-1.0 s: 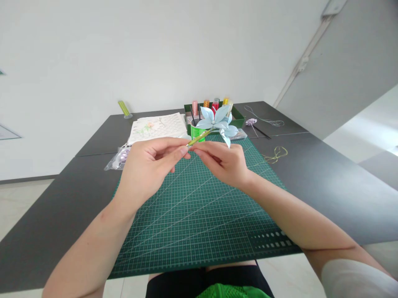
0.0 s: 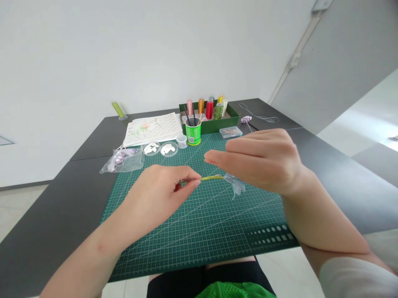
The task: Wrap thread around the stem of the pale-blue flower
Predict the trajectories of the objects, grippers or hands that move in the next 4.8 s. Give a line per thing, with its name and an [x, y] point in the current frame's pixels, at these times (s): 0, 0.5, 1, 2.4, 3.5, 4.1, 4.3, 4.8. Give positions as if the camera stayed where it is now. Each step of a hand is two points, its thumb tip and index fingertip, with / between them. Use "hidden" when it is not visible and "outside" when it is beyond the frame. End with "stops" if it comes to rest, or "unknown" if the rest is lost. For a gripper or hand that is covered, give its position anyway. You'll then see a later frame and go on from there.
pale-blue flower with green stem: [229, 180] [238, 187] [223, 154] [227, 180] [212, 134] [200, 128] [208, 143] [231, 181]
thin green thread: [203, 170] [204, 171] [269, 154] [203, 170] [274, 152] [273, 152] [276, 150] [279, 149]
left hand: [196, 179]/[199, 186] [198, 190]/[202, 196] [189, 170]/[187, 172] [192, 181]/[195, 187] [185, 154]/[183, 153] [180, 148]/[179, 148] [185, 157]/[185, 160] [196, 179]/[198, 183]
right hand: [214, 156]/[219, 165] [206, 155]/[208, 160] [192, 161]/[201, 168] [214, 157]/[221, 167] [199, 153]/[202, 160] [199, 165]/[207, 172] [205, 162]/[214, 171] [211, 157]/[219, 166]

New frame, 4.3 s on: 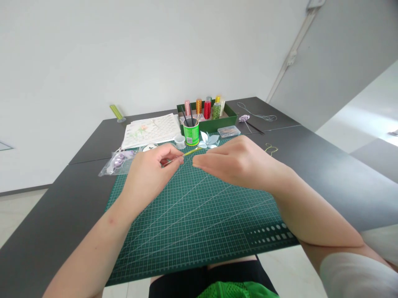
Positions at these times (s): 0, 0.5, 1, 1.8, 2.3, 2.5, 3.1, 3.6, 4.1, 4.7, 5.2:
pale-blue flower with green stem: [205, 143] [228, 181] [234, 189] [209, 138] [199, 126] [200, 132] [221, 171] [234, 189] [234, 179] [208, 140] [201, 133]
thin green thread: [271, 150] [273, 148] [202, 172] [274, 153] [272, 154] [270, 153] [229, 164] [203, 170] [202, 167] [265, 154] [264, 155]
left hand: [182, 158]/[182, 161] [193, 180]/[196, 184] [195, 185]/[198, 190] [183, 156]/[182, 155] [177, 150]/[178, 149] [177, 151]/[177, 150] [191, 173]/[191, 181] [197, 188]/[200, 193] [197, 180]/[199, 182] [190, 155]/[193, 153] [185, 151]/[188, 146]
right hand: [201, 163]/[210, 172] [206, 157]/[215, 167] [202, 158]/[207, 164] [197, 161]/[196, 165] [191, 164]/[194, 170] [195, 162]/[202, 169] [207, 154]/[213, 163] [203, 152]/[207, 159] [201, 159]/[206, 163] [201, 158]/[191, 152] [187, 161]/[176, 152]

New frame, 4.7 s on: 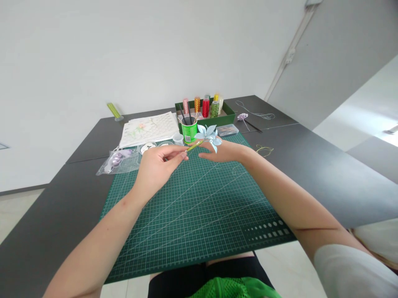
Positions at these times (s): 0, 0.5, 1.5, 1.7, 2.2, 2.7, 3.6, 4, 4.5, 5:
pale-blue flower with green stem: [206, 138] [199, 131] [203, 138] [218, 164] [232, 172] [188, 113] [212, 143] [231, 174] [233, 173] [231, 169]
thin green thread: [262, 151] [261, 152] [266, 149] [236, 172] [200, 159] [235, 173] [214, 166] [205, 163] [205, 162] [235, 175]
left hand: [187, 153]/[190, 151] [182, 149]/[186, 144] [182, 155]/[186, 154] [194, 169]/[195, 173] [199, 179]/[200, 184] [170, 140]/[171, 143] [189, 161]/[192, 163] [201, 176]/[203, 179] [202, 181]/[204, 184] [202, 179]/[205, 185]
right hand: [199, 156]/[189, 151] [185, 159]/[174, 150] [211, 146]/[208, 158] [211, 140]/[211, 149] [197, 143]/[199, 147] [194, 153]/[199, 162] [204, 158]/[209, 166] [206, 146]/[208, 155] [203, 143]/[205, 150] [211, 146]/[214, 155]

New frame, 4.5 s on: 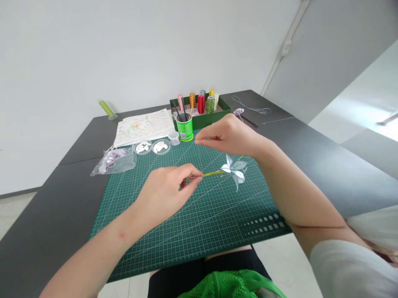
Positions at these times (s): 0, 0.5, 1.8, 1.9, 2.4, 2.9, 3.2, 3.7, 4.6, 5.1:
pale-blue flower with green stem: [228, 170] [226, 165] [212, 144] [209, 141] [208, 140] [209, 145] [207, 145] [205, 169] [232, 180] [225, 188]
thin green thread: [200, 159] [229, 172] [227, 172] [228, 173] [227, 172] [238, 159] [242, 156] [225, 182] [225, 171] [204, 177]
left hand: [197, 178]/[199, 181] [197, 177]/[200, 183] [184, 160]/[189, 156] [186, 158]/[188, 155] [187, 157]/[190, 153] [189, 159]/[192, 156] [185, 158]/[188, 155] [196, 171]/[192, 173] [202, 178]/[200, 179] [199, 189]/[199, 192]
right hand: [197, 140]/[200, 147] [204, 143]/[207, 152] [198, 167]/[201, 170] [201, 167]/[204, 170] [199, 160]/[184, 161] [196, 166]/[193, 172] [202, 172]/[205, 179] [210, 164]/[206, 166] [206, 162]/[206, 166] [204, 166]/[204, 170]

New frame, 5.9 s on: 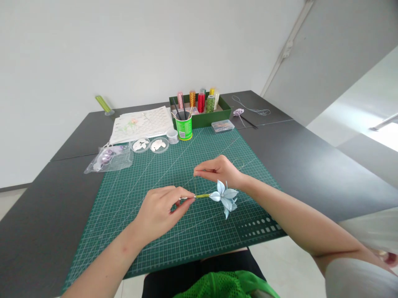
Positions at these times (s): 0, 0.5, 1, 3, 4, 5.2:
pale-blue flower with green stem: [220, 196] [193, 166] [191, 162] [190, 161] [193, 180] [212, 188]
thin green thread: [238, 164] [231, 166] [222, 175] [184, 175] hidden [218, 194]
left hand: [192, 198]/[193, 201] [171, 179]/[173, 180] [171, 176]/[172, 178] [173, 176]/[171, 168] [184, 185]/[189, 183] [192, 197]/[200, 198]
right hand: [193, 175]/[194, 179] [193, 184]/[195, 189] [192, 202]/[190, 200] [190, 180]/[193, 185] [196, 194]/[186, 191] [200, 178]/[190, 175]

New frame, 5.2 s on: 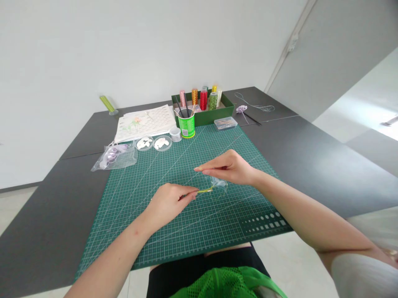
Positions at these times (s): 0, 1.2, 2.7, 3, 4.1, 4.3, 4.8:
pale-blue flower with green stem: [215, 184] [219, 186] [186, 154] [182, 150] [182, 150] [185, 151] [192, 155]
thin green thread: [221, 189] [219, 200] [226, 150] [214, 154] [197, 156] [200, 154] hidden
left hand: [195, 193]/[203, 194] [196, 190]/[198, 185] [167, 167]/[172, 163] [164, 166]/[167, 161] [168, 166]/[170, 162] [170, 167]/[172, 163] [180, 172]/[182, 168]
right hand: [203, 174]/[193, 171] [201, 169]/[195, 170] [269, 123]/[258, 123] [246, 132]/[244, 130] [205, 156]/[205, 162] [212, 154]/[199, 142] [196, 160]/[206, 157]

